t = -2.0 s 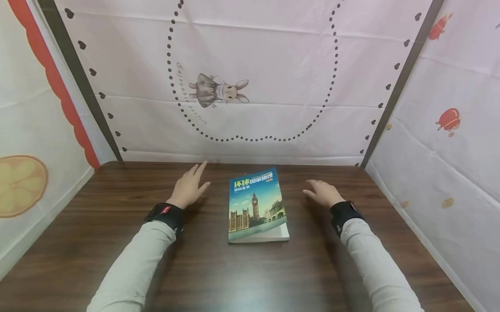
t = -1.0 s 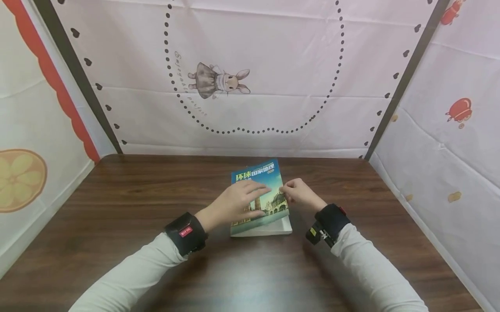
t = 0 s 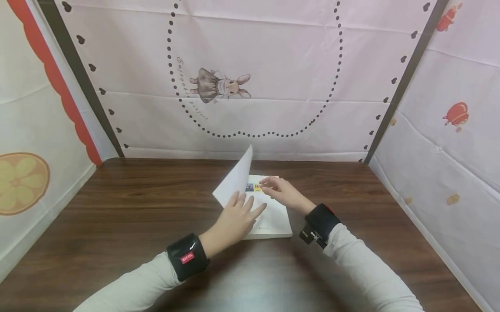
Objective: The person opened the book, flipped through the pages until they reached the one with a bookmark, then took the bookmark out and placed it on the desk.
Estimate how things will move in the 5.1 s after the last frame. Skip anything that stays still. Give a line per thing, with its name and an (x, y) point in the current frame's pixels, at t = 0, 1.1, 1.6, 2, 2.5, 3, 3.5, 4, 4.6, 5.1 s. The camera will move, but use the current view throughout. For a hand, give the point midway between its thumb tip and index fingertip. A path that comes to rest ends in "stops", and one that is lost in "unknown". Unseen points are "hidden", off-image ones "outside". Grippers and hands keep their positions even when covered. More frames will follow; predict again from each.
paperback book with Big Ben cover: (253, 201) (233, 206) stops
left hand: (250, 212) (218, 218) (228, 221) (232, 224) (227, 218) (207, 201) (202, 195) (224, 228) (223, 226) (234, 229)
right hand: (251, 186) (265, 221) (269, 219) (260, 206) (244, 196) (256, 199) (267, 222) (268, 223) (271, 224) (267, 209)

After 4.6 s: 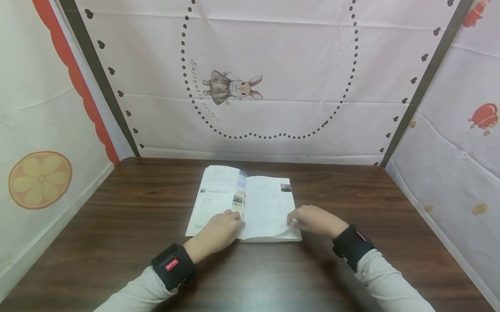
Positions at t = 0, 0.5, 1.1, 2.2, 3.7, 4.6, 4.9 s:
left hand: (233, 227) (244, 230) (236, 217) (230, 229) (237, 228) (214, 197) (231, 223)
right hand: (280, 226) (276, 211) (263, 191) (274, 226) (261, 208) (272, 228) (272, 229)

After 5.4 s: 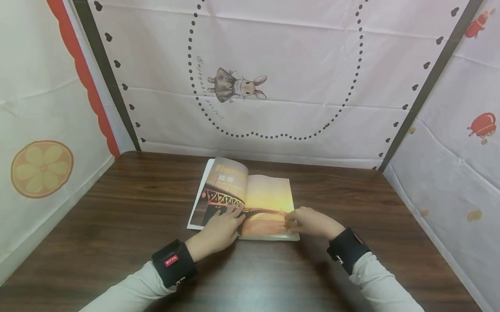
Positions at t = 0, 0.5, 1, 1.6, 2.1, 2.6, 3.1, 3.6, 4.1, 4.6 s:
cream paper bookmark: hidden hidden hidden (251, 208) (251, 208) (251, 208) (251, 208) (250, 207) (250, 206) (275, 203)
left hand: (231, 221) (237, 222) (237, 228) (228, 214) (207, 187) (227, 218) stops
right hand: (276, 229) (275, 218) (260, 208) (269, 218) (271, 226) (271, 227) (261, 212) (244, 202) (244, 203) (268, 199)

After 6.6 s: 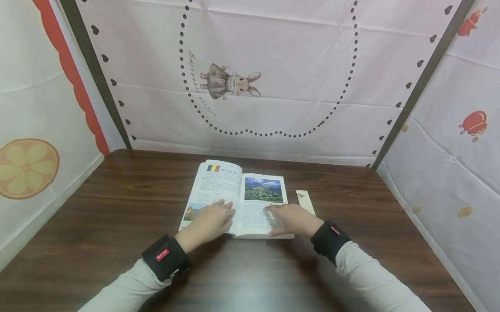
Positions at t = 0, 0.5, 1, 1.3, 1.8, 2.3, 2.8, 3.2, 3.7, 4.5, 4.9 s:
left hand: (224, 215) (226, 218) (235, 220) (227, 214) (208, 190) (226, 218) (226, 218) (231, 219) (235, 222) (199, 184) (200, 192)
right hand: (257, 222) (267, 216) (258, 198) (258, 185) (258, 220) (259, 220) (259, 223) (264, 213) (253, 201) (264, 220) (264, 223)

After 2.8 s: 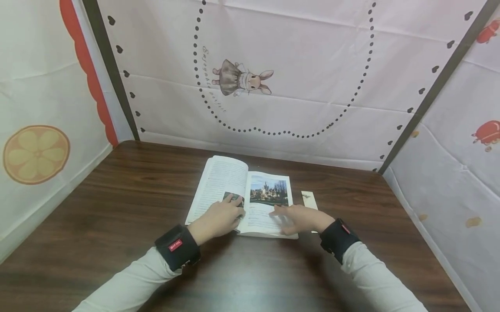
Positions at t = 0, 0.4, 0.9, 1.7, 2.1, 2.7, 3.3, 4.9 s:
left hand: (232, 215) (238, 216) (241, 219) (207, 180) (208, 188) (229, 214) (231, 218) (230, 214)
right hand: (265, 222) (270, 212) (261, 199) (269, 218) (270, 221) (271, 221) (272, 209) (267, 222)

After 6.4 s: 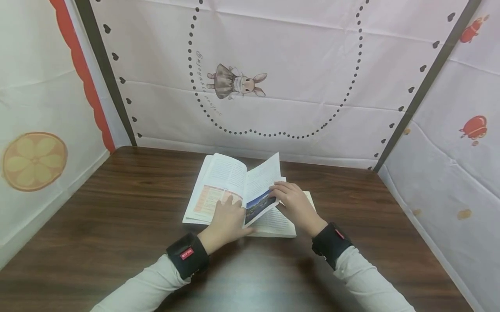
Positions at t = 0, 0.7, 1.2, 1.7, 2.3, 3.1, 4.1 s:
left hand: (240, 220) (228, 203) (215, 189) (229, 218) (237, 219) (232, 211) (227, 203)
right hand: (263, 199) (266, 194) (267, 220) (269, 220) (270, 208) (265, 190) (267, 222)

